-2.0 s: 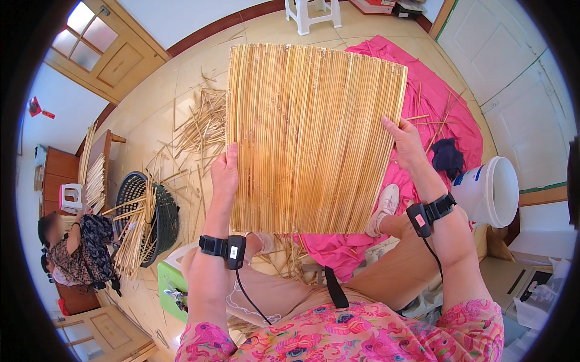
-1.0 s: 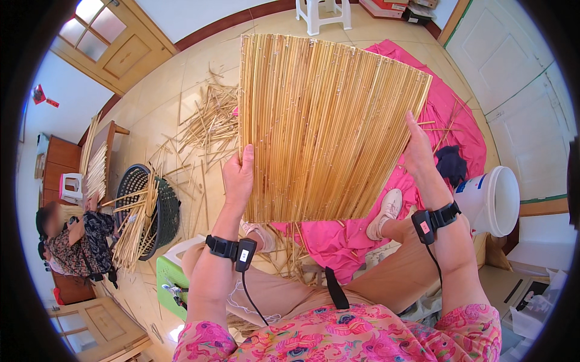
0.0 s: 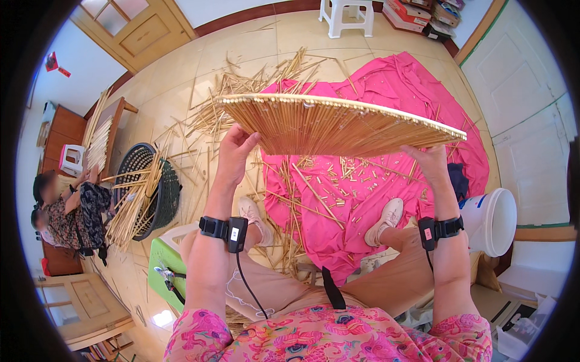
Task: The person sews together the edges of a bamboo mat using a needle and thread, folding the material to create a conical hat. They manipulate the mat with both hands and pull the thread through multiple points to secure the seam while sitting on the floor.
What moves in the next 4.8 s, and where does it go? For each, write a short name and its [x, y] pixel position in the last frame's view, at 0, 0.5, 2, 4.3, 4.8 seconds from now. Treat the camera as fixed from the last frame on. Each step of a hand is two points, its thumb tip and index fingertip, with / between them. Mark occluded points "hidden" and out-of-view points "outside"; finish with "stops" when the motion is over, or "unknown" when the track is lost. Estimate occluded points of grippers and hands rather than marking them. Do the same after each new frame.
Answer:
square bamboo mat: [337, 129] [327, 135] [331, 164] [314, 211] [265, 185]
needle with white thread: [241, 291] [241, 291] [241, 291] [241, 291] [260, 283]
left hand: [257, 133]/[257, 125] [244, 133]/[245, 117] [260, 143]/[255, 137] [213, 211]/[225, 200] [203, 204]/[209, 200]
right hand: [403, 147]/[407, 133] [411, 146]/[418, 128] [406, 156]/[408, 146] [422, 124]/[417, 84] [288, 295]/[287, 292]

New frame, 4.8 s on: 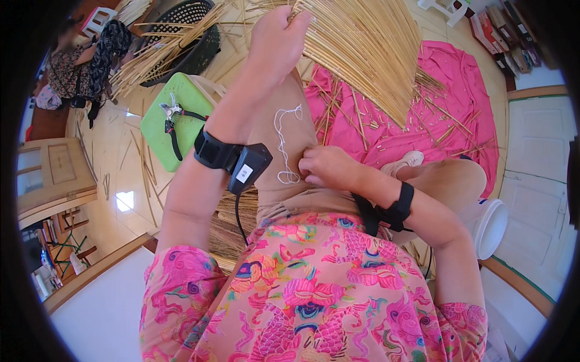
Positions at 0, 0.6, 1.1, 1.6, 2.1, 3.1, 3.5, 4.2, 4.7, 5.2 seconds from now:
square bamboo mat: [367, 41] [390, 53] [416, 149] [416, 163] [414, 156] [429, 151] stops
needle with white thread: [286, 149] [370, 164] [433, 164] [439, 160] [430, 148] [415, 130] [410, 136] [411, 150] [419, 144] [407, 131]
left hand: [306, 17]/[306, 23] [346, 57]/[333, 59] [379, 163]/[380, 153] [384, 189]/[392, 156] [398, 163]/[398, 154] [335, 102]/[334, 111] [312, 107]/[317, 109] [307, 117]/[309, 112] [348, 126]/[347, 132] [370, 99]/[379, 104]
right hand: [309, 177]/[309, 173] [406, 172]/[407, 164] [465, 171]/[468, 171] [452, 146]/[451, 149] [443, 133]/[443, 137] [489, 147]/[488, 143] [500, 169]/[498, 167] [502, 194]/[501, 194] [476, 150]/[473, 149] [386, 142]/[388, 140]

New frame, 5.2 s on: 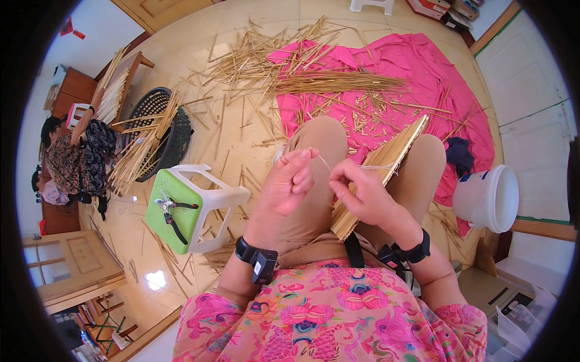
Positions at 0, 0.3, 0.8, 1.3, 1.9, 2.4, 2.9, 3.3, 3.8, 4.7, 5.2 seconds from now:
square bamboo mat: [382, 170] [382, 170] [382, 170] [382, 170] [382, 170] [382, 170] [382, 170] [382, 170] [382, 170] [319, 85] [378, 119]
needle with white thread: [349, 167] [355, 171] [342, 175] [332, 179] [371, 154] [345, 160] [321, 165] [334, 164] [409, 169] hidden hidden
left hand: [304, 154]/[316, 154] [318, 169]/[322, 161] [311, 171]/[307, 172] [323, 189]/[305, 191] [299, 173]/[290, 146] [331, 166]/[332, 162] [301, 155]/[300, 155] [307, 157]/[305, 157] [349, 168]/[347, 151] [255, 143]/[254, 115] [299, 174]/[304, 144]
right hand: [332, 186]/[334, 183] [325, 195]/[326, 189] [334, 195]/[334, 191] [343, 171]/[343, 171] [372, 152]/[372, 151] [348, 166]/[349, 164] [341, 175]/[343, 174] [359, 172]/[362, 171] [438, 175]/[439, 170] [500, 167]/[501, 160] [543, 203]/[546, 193]

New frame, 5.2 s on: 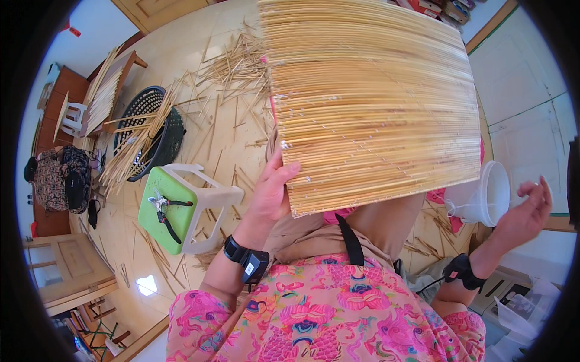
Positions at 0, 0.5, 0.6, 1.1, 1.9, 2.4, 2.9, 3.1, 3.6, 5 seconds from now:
square bamboo mat: [376, 109] [370, 140] [361, 134] [353, 133] [352, 135] [349, 138] [348, 139] [346, 139] [339, 139] [281, 149]
needle with white thread: hidden [397, 173] [393, 171] [385, 183] [383, 189] [384, 187] [384, 187] [384, 187] [383, 185] [288, 192]
left hand: [298, 165]/[302, 137] [308, 178]/[314, 156] [307, 175]/[315, 155] [305, 167]/[314, 166] [292, 163]/[310, 166] [290, 160]/[308, 165] [289, 157]/[310, 161] [288, 156]/[310, 160] [288, 154]/[310, 156] [285, 196]/[283, 187]
right hand: [535, 184]/[537, 175] [398, 174]/[396, 165] [394, 174]/[391, 166] [384, 186]/[381, 179] [382, 188]/[379, 181] [383, 187]/[380, 180] [383, 186]/[380, 180] [383, 187]/[380, 180] [383, 186]/[380, 179] [299, 185]/[299, 182]

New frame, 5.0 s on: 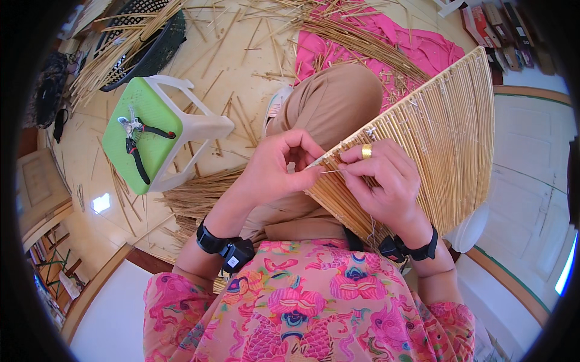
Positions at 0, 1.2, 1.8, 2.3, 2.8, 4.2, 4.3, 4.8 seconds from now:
square bamboo mat: [421, 158] [425, 160] [425, 162] [428, 166] [432, 170] [395, 116] [396, 112] [406, 108]
needle with white thread: [333, 171] [366, 189] [374, 199] [377, 194] [387, 200] [388, 189] [393, 196] [429, 175]
left hand: [322, 172]/[320, 158] [332, 151]/[328, 155] [330, 149]/[328, 153] [338, 155]/[339, 151] [378, 149]/[381, 144] [380, 115]/[381, 115] [381, 113]/[381, 112] [415, 103]/[412, 119]
right hand: [348, 166]/[357, 169] [364, 164]/[369, 162] [365, 177]/[367, 173] [375, 172]/[378, 166] [393, 178]/[394, 174] [390, 194]/[390, 192] [396, 192]/[397, 190] [436, 141]/[439, 138]

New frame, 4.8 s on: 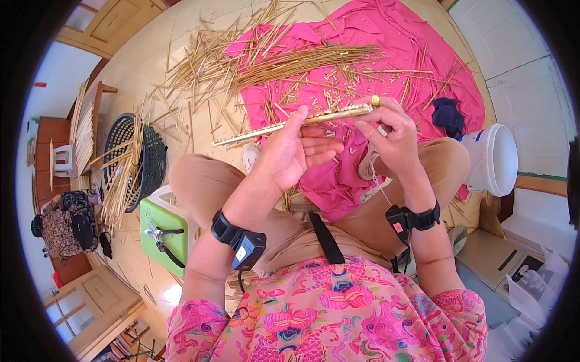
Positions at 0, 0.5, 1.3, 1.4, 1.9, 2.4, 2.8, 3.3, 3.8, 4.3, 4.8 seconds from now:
square bamboo mat: [304, 122] [320, 93] [354, 146] [355, 146] [358, 146] [361, 128] [339, 84] [317, 80] [314, 82] [311, 84] [350, 123]
needle with white thread: [373, 163] [388, 146] [379, 215] [380, 215] [382, 212] [388, 191] [355, 111] [329, 66] [325, 61] [325, 61] [379, 175]
left hand: [307, 112]/[320, 124] [316, 90]/[314, 75] [366, 195]/[376, 181] [366, 195]/[376, 181] [367, 191]/[381, 177] [365, 163]/[381, 148] [333, 95]/[328, 77] [304, 69]/[294, 51] unknown
right hand: [359, 125]/[360, 119] [365, 87]/[370, 85] [383, 213]/[380, 210] [384, 215]/[382, 210] [390, 215]/[391, 213] [393, 196]/[391, 192] [366, 128]/[364, 122] [340, 81]/[338, 79] [336, 77]/[334, 78] [336, 77]/[335, 79] [380, 177]/[381, 173]

